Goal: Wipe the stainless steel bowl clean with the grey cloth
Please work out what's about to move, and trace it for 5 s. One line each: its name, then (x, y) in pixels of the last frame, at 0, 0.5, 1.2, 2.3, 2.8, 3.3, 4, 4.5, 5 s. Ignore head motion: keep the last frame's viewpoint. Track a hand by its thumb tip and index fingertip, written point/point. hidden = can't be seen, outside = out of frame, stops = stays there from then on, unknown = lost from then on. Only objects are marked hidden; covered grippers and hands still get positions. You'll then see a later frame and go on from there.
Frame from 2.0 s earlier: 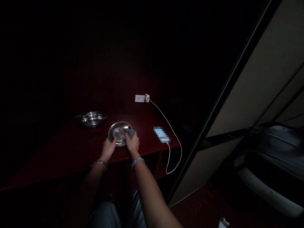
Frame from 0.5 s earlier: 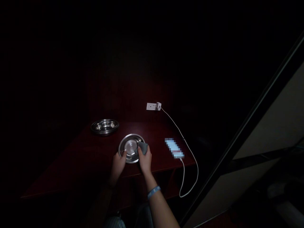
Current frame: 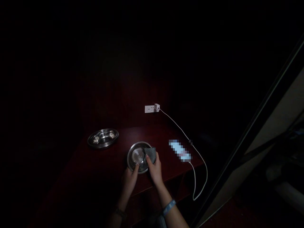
round stainless steel bowl: (140, 157) (140, 157) (138, 156) (143, 158) (141, 158) (144, 155) (135, 145) (135, 146) (137, 148)
grey cloth: (150, 155) (151, 154) (149, 154) (153, 155) (150, 151) (140, 146) (145, 144) (145, 146) (147, 148)
right hand: (147, 154)/(149, 151) (147, 154)/(148, 152) (145, 155)/(146, 154) (151, 155)/(151, 153) (148, 152)/(148, 150) (146, 146)/(140, 141) (141, 145)/(142, 143) (142, 147)/(143, 144) (144, 148)/(144, 146)

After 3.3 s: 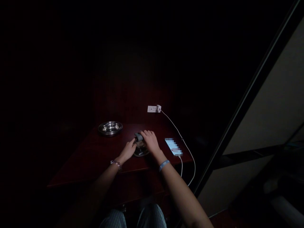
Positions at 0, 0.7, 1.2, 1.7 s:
round stainless steel bowl: (141, 146) (136, 137) (135, 138) (137, 140)
grey cloth: (139, 137) (144, 138) (144, 140) (145, 141)
left hand: (137, 144)/(140, 139) (132, 140)/(132, 137) (132, 139)/(134, 139) (134, 141)/(134, 140)
right hand: (144, 138)/(139, 133) (141, 138)/(141, 137) (141, 139)/(142, 138) (143, 141)/(143, 140)

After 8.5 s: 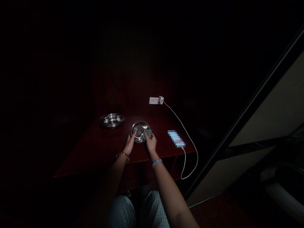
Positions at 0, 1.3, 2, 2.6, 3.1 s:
left hand: (136, 132)/(136, 129) (139, 135)/(137, 130) (140, 135)/(137, 130) (141, 137)/(138, 130) (142, 138)/(138, 130)

